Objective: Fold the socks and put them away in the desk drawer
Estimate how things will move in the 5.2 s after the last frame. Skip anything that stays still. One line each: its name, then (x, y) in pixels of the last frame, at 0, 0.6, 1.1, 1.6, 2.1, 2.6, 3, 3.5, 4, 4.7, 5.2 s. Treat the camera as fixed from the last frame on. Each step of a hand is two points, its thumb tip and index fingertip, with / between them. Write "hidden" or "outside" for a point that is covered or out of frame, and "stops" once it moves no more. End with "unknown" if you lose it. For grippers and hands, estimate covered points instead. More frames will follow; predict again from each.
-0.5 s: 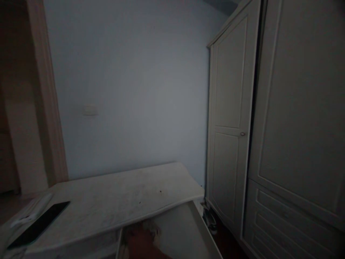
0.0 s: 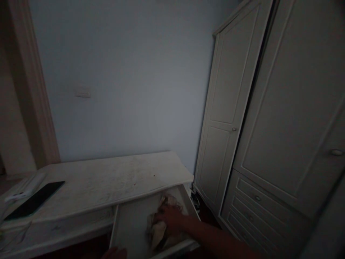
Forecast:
beige patterned cloth: (164, 222) (149, 205) (140, 227) (159, 224) (162, 219) (162, 220) (162, 219) (162, 219) (163, 219) (163, 219) (161, 221)
right hand: (161, 236)/(153, 220) (143, 209)/(143, 195) (131, 253)/(124, 245) (153, 239)/(149, 218) (159, 230)/(155, 211) (159, 229)/(155, 211) (158, 229)/(155, 211) (159, 228)/(155, 210) (158, 228)/(154, 210) (160, 228)/(155, 210) (159, 231)/(153, 211)

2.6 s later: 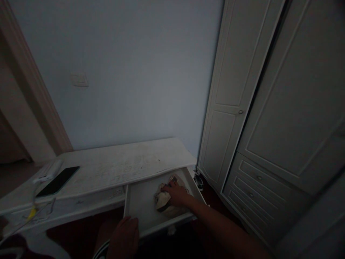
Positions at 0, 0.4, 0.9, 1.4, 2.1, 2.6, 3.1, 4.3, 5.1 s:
beige patterned cloth: (169, 197) (169, 197) (169, 197) (169, 197) (169, 197) (167, 199) (146, 208) (180, 218) (151, 226)
right hand: (166, 205)/(161, 190) (165, 204)/(161, 190) (166, 204)/(161, 190) (165, 203)/(161, 190) (166, 203)/(161, 190) (166, 206)/(160, 190) (143, 226)/(135, 213) (178, 223)/(176, 211) outside/(134, 229)

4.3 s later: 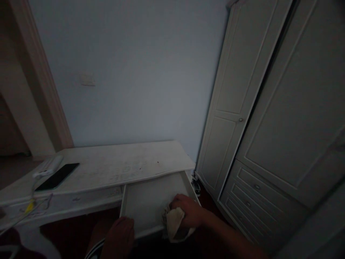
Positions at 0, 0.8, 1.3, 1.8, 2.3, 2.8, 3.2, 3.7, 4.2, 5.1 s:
beige patterned cloth: (176, 222) (146, 228) (147, 229) (148, 229) (147, 230) (147, 229) (147, 230) (148, 227) (186, 222) (179, 224)
left hand: (128, 226)/(135, 225) (128, 233)/(137, 227) (127, 234)/(135, 225) (128, 234)/(134, 229) (126, 235)/(133, 226) (127, 234)/(134, 226) (128, 233)/(132, 228) (129, 229)/(135, 231) stops
right hand: (174, 227)/(172, 215) outside/(129, 230) (127, 258)/(130, 223) (129, 253)/(130, 225) (129, 254)/(131, 227) (129, 253)/(134, 228) (130, 253)/(133, 228) (139, 250)/(136, 229) (180, 228)/(176, 216) (168, 229)/(167, 218)

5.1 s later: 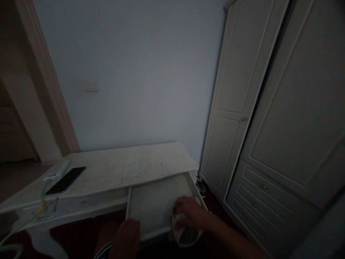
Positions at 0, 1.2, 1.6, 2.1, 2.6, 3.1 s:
beige patterned cloth: (185, 226) (184, 212) (170, 202) (173, 197) (170, 199) (162, 185)
left hand: (135, 230)/(142, 227) (140, 229)/(149, 223) (158, 231)/(156, 231) (158, 238)/(156, 228) stops
right hand: (174, 231)/(172, 220) (178, 204)/(179, 201) (165, 203)/(163, 194) (175, 203)/(167, 184) (176, 206)/(169, 189) (165, 185)/(163, 178)

